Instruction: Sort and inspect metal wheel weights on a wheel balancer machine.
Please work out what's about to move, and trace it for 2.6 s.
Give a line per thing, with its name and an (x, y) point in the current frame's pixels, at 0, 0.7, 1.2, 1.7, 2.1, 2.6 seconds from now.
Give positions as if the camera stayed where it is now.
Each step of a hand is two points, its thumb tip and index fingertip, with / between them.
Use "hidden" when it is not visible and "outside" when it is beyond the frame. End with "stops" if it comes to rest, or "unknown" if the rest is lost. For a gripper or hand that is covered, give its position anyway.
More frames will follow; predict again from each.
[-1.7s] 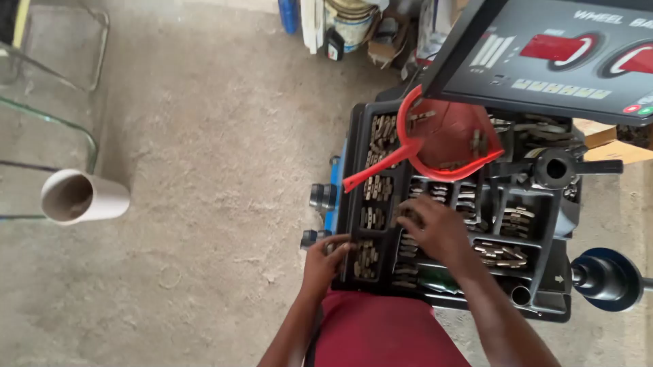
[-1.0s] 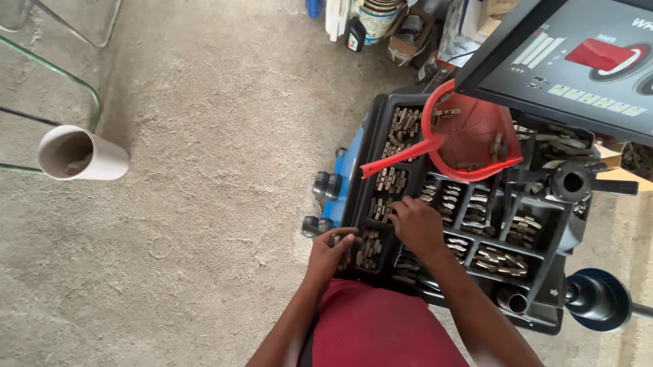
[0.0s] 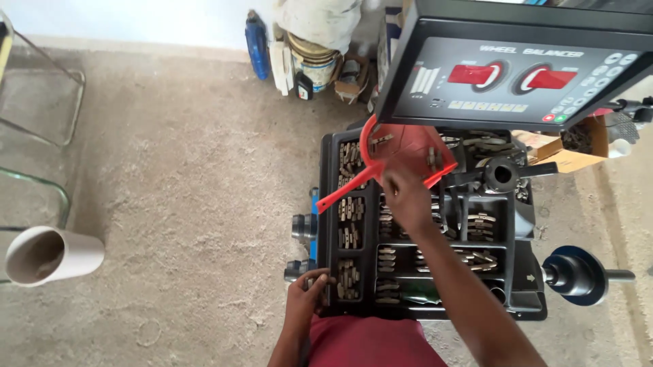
handful of metal wheel weights: (315, 286) (302, 299) (330, 296) (327, 317) stops
metal wheel weight: (382, 140) (403, 171) (374, 245) (358, 234) (354, 238) (353, 236)
left hand: (323, 276)/(327, 270) (311, 285)/(316, 280) (340, 286)/(343, 280) (332, 307)/(335, 299) stops
right hand: (383, 179)/(385, 178) (409, 174)/(404, 166) (378, 254)/(372, 245) (358, 239)/(359, 229) (354, 244)/(355, 233) (357, 243)/(357, 228)

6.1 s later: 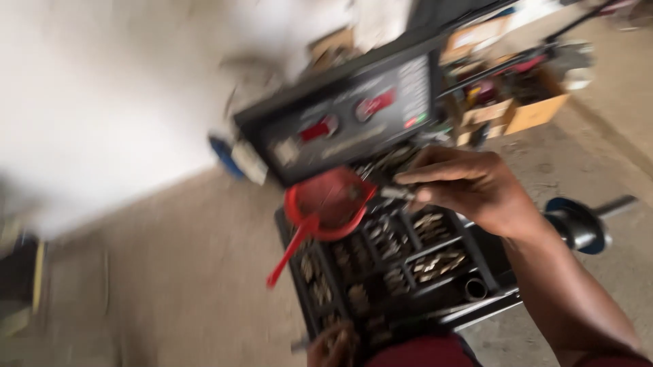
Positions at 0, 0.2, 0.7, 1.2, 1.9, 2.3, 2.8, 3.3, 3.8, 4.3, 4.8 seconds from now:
handful of metal wheel weights: (335, 348) (337, 328) (332, 331) (314, 314) (324, 344) (329, 341) (336, 345) (333, 359) (331, 352) (331, 352) (315, 288)
metal wheel weight: (396, 193) (355, 250) (346, 318) (315, 289) (312, 282) (324, 271) (324, 271) (324, 271) (324, 271) (324, 271) hidden
metal wheel weight: hidden hidden (305, 195) (305, 195) (305, 195) (305, 195) (305, 195) (305, 195) (309, 184) (322, 224) (360, 246)
metal wheel weight: (371, 174) (371, 174) (371, 174) (371, 174) (371, 174) (371, 174) (362, 180) (354, 178) (346, 175) (339, 173) (339, 173)
left hand: (344, 325)/(349, 324) (341, 313)/(348, 309) (340, 317)/(346, 317) (320, 300)/(324, 297) (329, 332)/(332, 326) (319, 325)/(328, 312) (326, 330)/(332, 317) (322, 345)/(326, 331) (319, 339)/(323, 326) (320, 335)/(323, 325) (326, 286)/(311, 267)
right hand: (419, 197)/(402, 178) (369, 254)/(356, 247) (351, 321)/(347, 315) (325, 298)/(318, 287) (316, 291)/(309, 278) (351, 289)/(353, 284) (356, 196)/(359, 189) (357, 177)/(360, 177) (314, 189)/(315, 186) (330, 230)/(330, 219) (369, 254)/(367, 240)

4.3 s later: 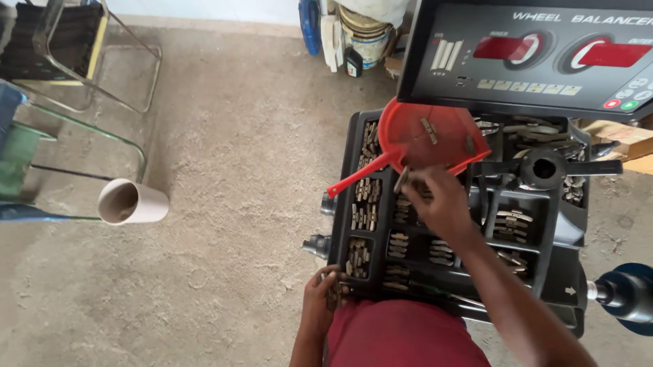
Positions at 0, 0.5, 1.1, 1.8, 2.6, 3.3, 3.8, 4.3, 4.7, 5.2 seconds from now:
handful of metal wheel weights: (334, 294) (345, 232) (347, 237) (343, 233) (346, 231) (341, 238) (338, 239) (339, 238) (341, 234) (336, 238)
metal wheel weight: (402, 179) (438, 223) (555, 242) (372, 218) (366, 213) (370, 221) (370, 221) (370, 221) hidden hidden
metal wheel weight: (470, 144) (470, 144) (470, 144) (470, 144) (470, 144) (470, 144) (463, 147) (452, 159) (559, 172) outside
left hand: (331, 274)/(336, 267) (357, 235)/(350, 211) (363, 236)/(354, 218) (354, 229)/(346, 215) (354, 231)/(348, 217) (352, 235)/(344, 219) (351, 237)/(342, 220) (351, 235)/(342, 218) (354, 233)/(346, 216) (349, 236)/(339, 220)
right hand: (404, 188)/(410, 177) (441, 235)/(448, 221) (544, 255)/(592, 235) (375, 229)/(379, 218) (361, 227)/(361, 215) (411, 180)/(412, 177) (463, 150)/(471, 150) (464, 161)/(460, 145) (573, 179)/(588, 153) outside

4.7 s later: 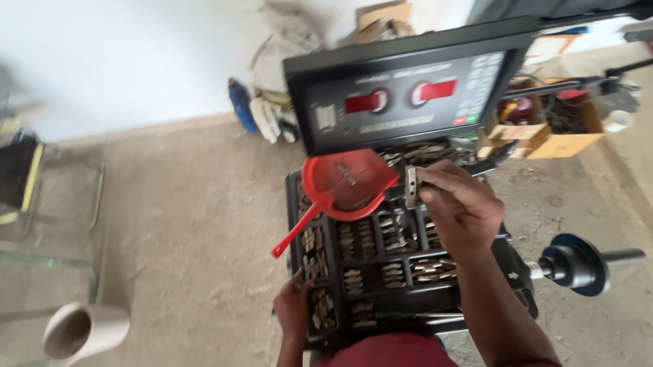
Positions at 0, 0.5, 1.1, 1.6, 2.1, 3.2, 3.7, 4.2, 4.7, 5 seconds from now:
handful of metal wheel weights: (299, 288) (300, 294) (303, 294) (300, 282) (299, 282) (300, 287) (299, 288) (294, 315) (310, 332) (310, 334)
metal wheel weight: (411, 188) (463, 160) (441, 163) (343, 253) (340, 258) (320, 265) (320, 264) (320, 264) hidden hidden
dark metal wheel weight: hidden hidden hidden hidden hidden hidden hidden hidden (366, 200) (378, 183)
left hand: (310, 284)/(299, 270) (313, 288)/(300, 275) (314, 288)/(301, 275) (308, 277)/(296, 264) (310, 277)/(298, 265) (311, 282)/(299, 269) (310, 281)/(298, 268) (298, 300)/(298, 296) (287, 316)/(311, 307) (283, 319)/(311, 307)
right hand: (420, 191)/(420, 170) (477, 166)/(491, 140) (454, 171)/(467, 145) (350, 250)/(344, 243) (343, 261)/(340, 254) (319, 277)/(316, 263) (322, 265)/(319, 256) (373, 259)/(371, 254) (367, 199)/(365, 197) (375, 184)/(371, 181)

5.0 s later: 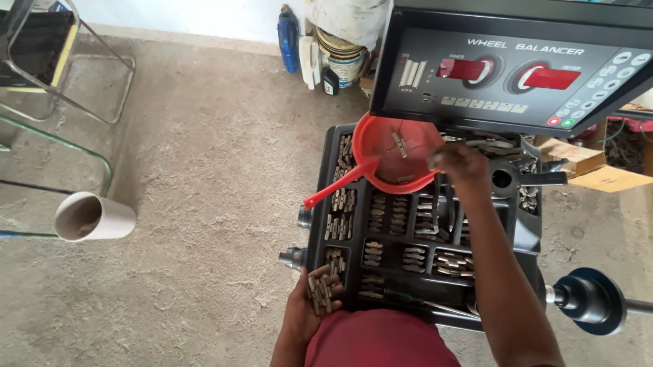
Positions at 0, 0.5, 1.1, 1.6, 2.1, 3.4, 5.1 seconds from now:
dark metal wheel weight: (434, 161) (366, 154) stops
metal wheel weight: (404, 178) (404, 178) (404, 178) (404, 178) (394, 178) (519, 203) (470, 171)
left hand: (300, 270)/(329, 266) (308, 270)/(335, 267) (306, 274)/(331, 270) (307, 274)/(331, 272) (307, 275)/(330, 272) (310, 273)/(332, 271) (312, 277)/(333, 274)
right hand: (433, 162)/(429, 158) (413, 162)/(411, 154) (407, 178)/(412, 170) (421, 144)/(421, 142) (396, 180)/(399, 180) (498, 204)/(521, 192) (465, 181)/(472, 168)

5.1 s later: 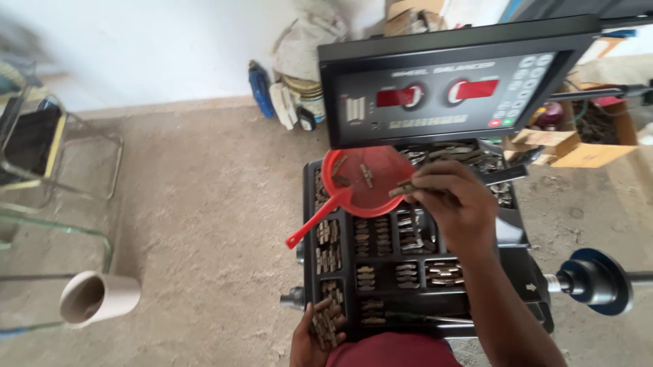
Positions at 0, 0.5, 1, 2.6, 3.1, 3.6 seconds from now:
red plastic dustpan: (363, 182) (363, 182) (363, 182) (401, 227) (643, 305) outside
metal wheel weight: (405, 189) (559, 219) (392, 199) (415, 233) stops
right hand: (414, 195)/(417, 183) (587, 237)/outside (400, 198)/(402, 191) (405, 305)/(403, 309) (651, 358)/(618, 349) outside

